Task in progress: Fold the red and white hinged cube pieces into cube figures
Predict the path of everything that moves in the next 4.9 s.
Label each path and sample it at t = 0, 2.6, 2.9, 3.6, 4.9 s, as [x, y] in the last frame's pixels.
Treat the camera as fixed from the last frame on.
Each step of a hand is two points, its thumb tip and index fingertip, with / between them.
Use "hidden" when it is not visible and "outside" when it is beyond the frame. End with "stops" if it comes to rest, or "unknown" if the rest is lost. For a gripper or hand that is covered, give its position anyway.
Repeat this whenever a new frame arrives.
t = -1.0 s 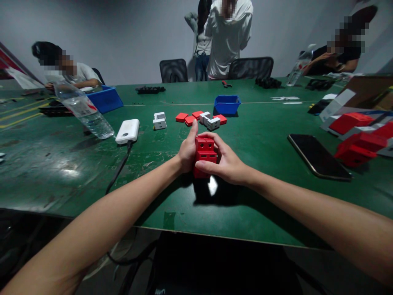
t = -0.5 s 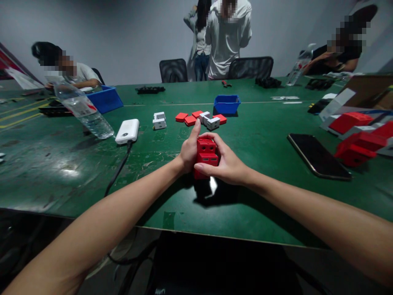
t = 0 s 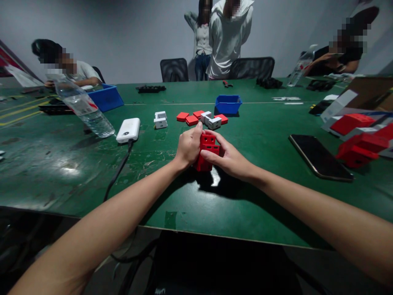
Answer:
red hinged cube figure: [207, 150] hidden hidden hidden [354, 148]
white hinged cube piece: [211, 120] [211, 120] [211, 120] [211, 120] [221, 140]
left hand: [203, 120]/[204, 140] [216, 156]/[212, 146] [217, 155]/[213, 146] [226, 141]/[219, 115] [225, 160]/[220, 149]

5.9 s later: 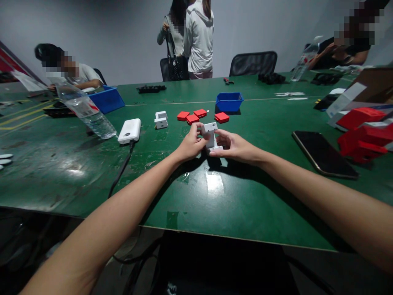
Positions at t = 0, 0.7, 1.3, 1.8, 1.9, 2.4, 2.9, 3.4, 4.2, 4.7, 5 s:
left hand: [212, 139]/[208, 129] [215, 144]/[205, 136] [216, 156]/[208, 148] [211, 147]/[206, 136] [210, 145]/[205, 135] [208, 139]/[203, 130] [208, 139]/[204, 131] [205, 136]/[200, 127] [212, 141]/[204, 129] [205, 143]/[203, 129] [207, 143]/[203, 131]
right hand: [211, 157]/[204, 136] [217, 135]/[220, 126] [217, 140]/[213, 121] [219, 139]/[218, 126] [219, 139]/[219, 126] [215, 143]/[220, 130] [215, 144]/[219, 129] [213, 145]/[216, 132] [219, 139]/[220, 127] [217, 142]/[217, 130] [217, 144]/[218, 131]

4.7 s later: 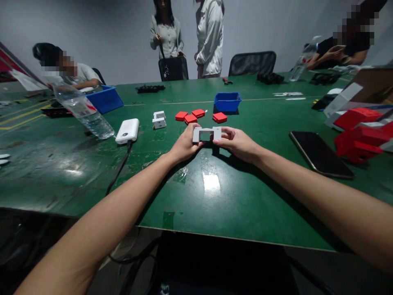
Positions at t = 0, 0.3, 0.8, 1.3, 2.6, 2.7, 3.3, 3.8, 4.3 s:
left hand: [202, 143]/[200, 129] [204, 143]/[200, 131] [207, 142]/[201, 130] [202, 128]/[199, 131] [201, 144]/[200, 135] [200, 145]/[200, 137] [201, 145]/[201, 138] [202, 147]/[199, 135] [216, 143]/[204, 131]
right hand: [214, 142]/[213, 130] [213, 144]/[215, 131] [213, 142]/[214, 127] [210, 139]/[214, 125] [210, 141]/[215, 132] [210, 141]/[214, 133] [212, 139]/[213, 132] [210, 150]/[211, 132] [212, 150]/[211, 133]

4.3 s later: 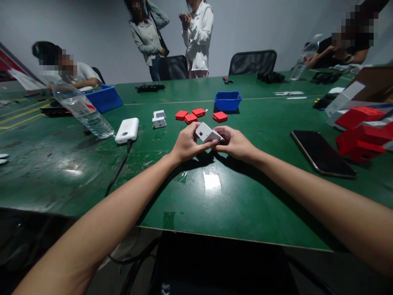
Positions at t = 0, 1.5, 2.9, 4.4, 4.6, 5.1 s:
left hand: [217, 142]/[205, 130] [207, 144]/[205, 132] [206, 151]/[210, 133] [213, 146]/[211, 125] [205, 141]/[203, 124] [202, 145]/[200, 130]
right hand: [212, 149]/[212, 132] [222, 144]/[222, 127] [205, 153]/[205, 126] [215, 145]/[214, 133] [216, 143]/[217, 130] [216, 143]/[215, 129]

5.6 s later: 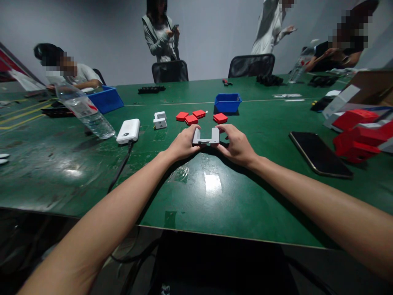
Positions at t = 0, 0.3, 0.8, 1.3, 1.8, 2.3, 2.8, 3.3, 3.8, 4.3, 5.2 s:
left hand: [202, 146]/[202, 131] [200, 147]/[201, 133] [202, 148]/[199, 129] [201, 146]/[201, 133] [206, 147]/[203, 135] [209, 147]/[197, 141] [207, 143]/[198, 136] [212, 141]/[205, 125] [217, 152]/[212, 128] [220, 152]/[213, 131] [212, 138]/[205, 132]
right hand: [215, 144]/[214, 130] [211, 147]/[209, 132] [211, 148]/[207, 130] [208, 150]/[205, 129] [210, 145]/[208, 122] [211, 142]/[205, 125] [217, 134]/[217, 126] [213, 141]/[211, 141] [212, 153]/[208, 150] [210, 152]/[207, 145] [210, 148]/[211, 144]

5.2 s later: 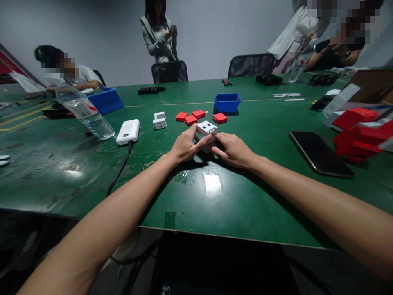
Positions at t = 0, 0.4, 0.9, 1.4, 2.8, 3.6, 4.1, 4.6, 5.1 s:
white hinged cube piece: [206, 133] [214, 131] [211, 133] stops
left hand: [211, 138]/[204, 132] [212, 141]/[211, 123] [209, 136]/[209, 123] [201, 143]/[200, 138] [209, 140]/[198, 139] [205, 137]/[201, 129] [204, 137]/[204, 130] [209, 147]/[208, 141] [206, 150]/[213, 141]
right hand: [209, 148]/[211, 144] [212, 146]/[211, 137] [215, 145]/[213, 137] [218, 142]/[214, 134] [217, 144]/[215, 128] [214, 145]/[215, 134] [213, 140]/[216, 122] [213, 141]/[213, 123] [215, 138]/[210, 123]

